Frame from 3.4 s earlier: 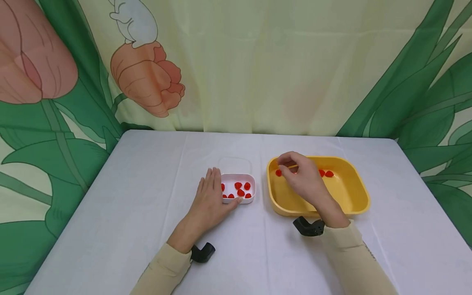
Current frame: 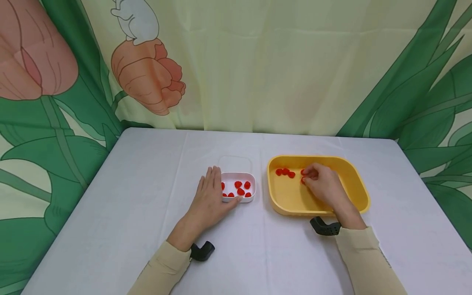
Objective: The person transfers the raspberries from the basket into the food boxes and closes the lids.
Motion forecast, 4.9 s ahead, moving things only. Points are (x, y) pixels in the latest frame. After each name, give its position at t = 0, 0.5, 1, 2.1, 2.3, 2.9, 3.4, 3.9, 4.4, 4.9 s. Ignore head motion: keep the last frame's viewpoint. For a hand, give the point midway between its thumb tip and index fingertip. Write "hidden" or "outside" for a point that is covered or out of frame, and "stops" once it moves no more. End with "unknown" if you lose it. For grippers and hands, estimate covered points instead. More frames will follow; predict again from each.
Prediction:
red raspberry: (303, 180) (303, 177) (299, 172) (275, 169) (268, 169) (249, 174) (237, 180) (232, 183) stops
right hand: (307, 178) (308, 175) (304, 171) (277, 168) (271, 169) (252, 174) (238, 179) (234, 182) (232, 182) (235, 178)

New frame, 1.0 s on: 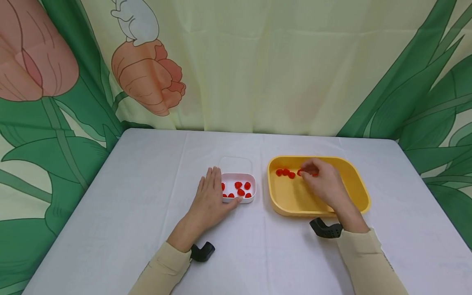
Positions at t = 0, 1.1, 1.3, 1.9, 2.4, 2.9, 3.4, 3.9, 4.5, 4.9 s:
red raspberry: (299, 173) (275, 169) (268, 170) (249, 175) (237, 181) (233, 183) stops
right hand: (304, 172) (277, 169) (271, 170) (252, 174) (238, 180) (234, 182) (232, 183) (235, 179) (250, 172) (262, 167)

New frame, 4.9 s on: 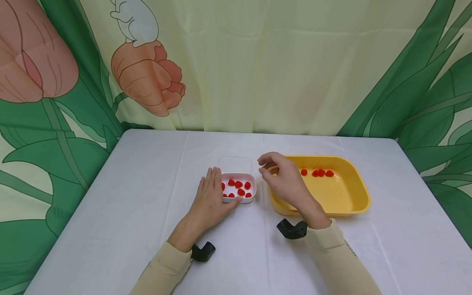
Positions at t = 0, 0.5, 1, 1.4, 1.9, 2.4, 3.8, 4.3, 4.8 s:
right hand: (262, 167) (276, 165) (289, 165) (295, 166) (295, 171) (293, 174) (293, 176) (292, 174) (290, 168)

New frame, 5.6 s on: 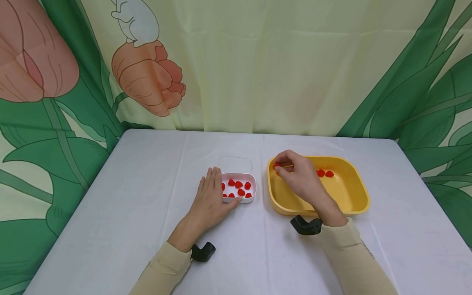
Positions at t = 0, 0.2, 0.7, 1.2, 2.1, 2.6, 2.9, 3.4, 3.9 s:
red raspberry: (277, 166) (272, 167) (258, 168) (248, 174) (234, 180) (231, 185) (231, 189) stops
right hand: (278, 166) (274, 166) (260, 168) (248, 174) (235, 182) (232, 184) (231, 184) (234, 182) (246, 174)

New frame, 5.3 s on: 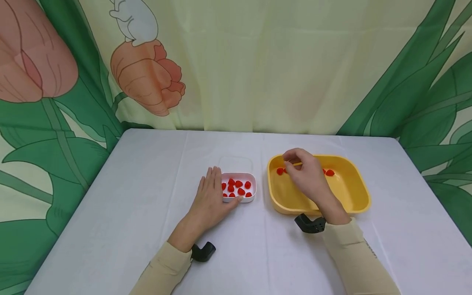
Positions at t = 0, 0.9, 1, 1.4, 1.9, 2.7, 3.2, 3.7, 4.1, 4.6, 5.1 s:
right hand: (287, 161) (292, 166) (291, 168) (290, 171) (290, 172) (290, 177) (288, 176) (285, 177) (287, 177) (287, 175) (286, 172)

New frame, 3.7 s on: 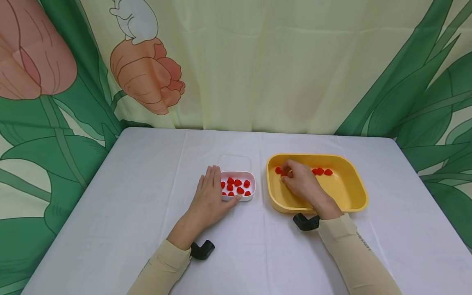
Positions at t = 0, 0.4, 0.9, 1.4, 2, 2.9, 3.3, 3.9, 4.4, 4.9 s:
red raspberry: (283, 175) (283, 175) (284, 173) (283, 170) (277, 166) (257, 169) (250, 172) (242, 179) (237, 185) (236, 191)
right hand: (284, 176) (286, 176) (286, 174) (285, 171) (278, 167) (258, 170) (251, 174) (244, 179) (237, 184) (239, 178)

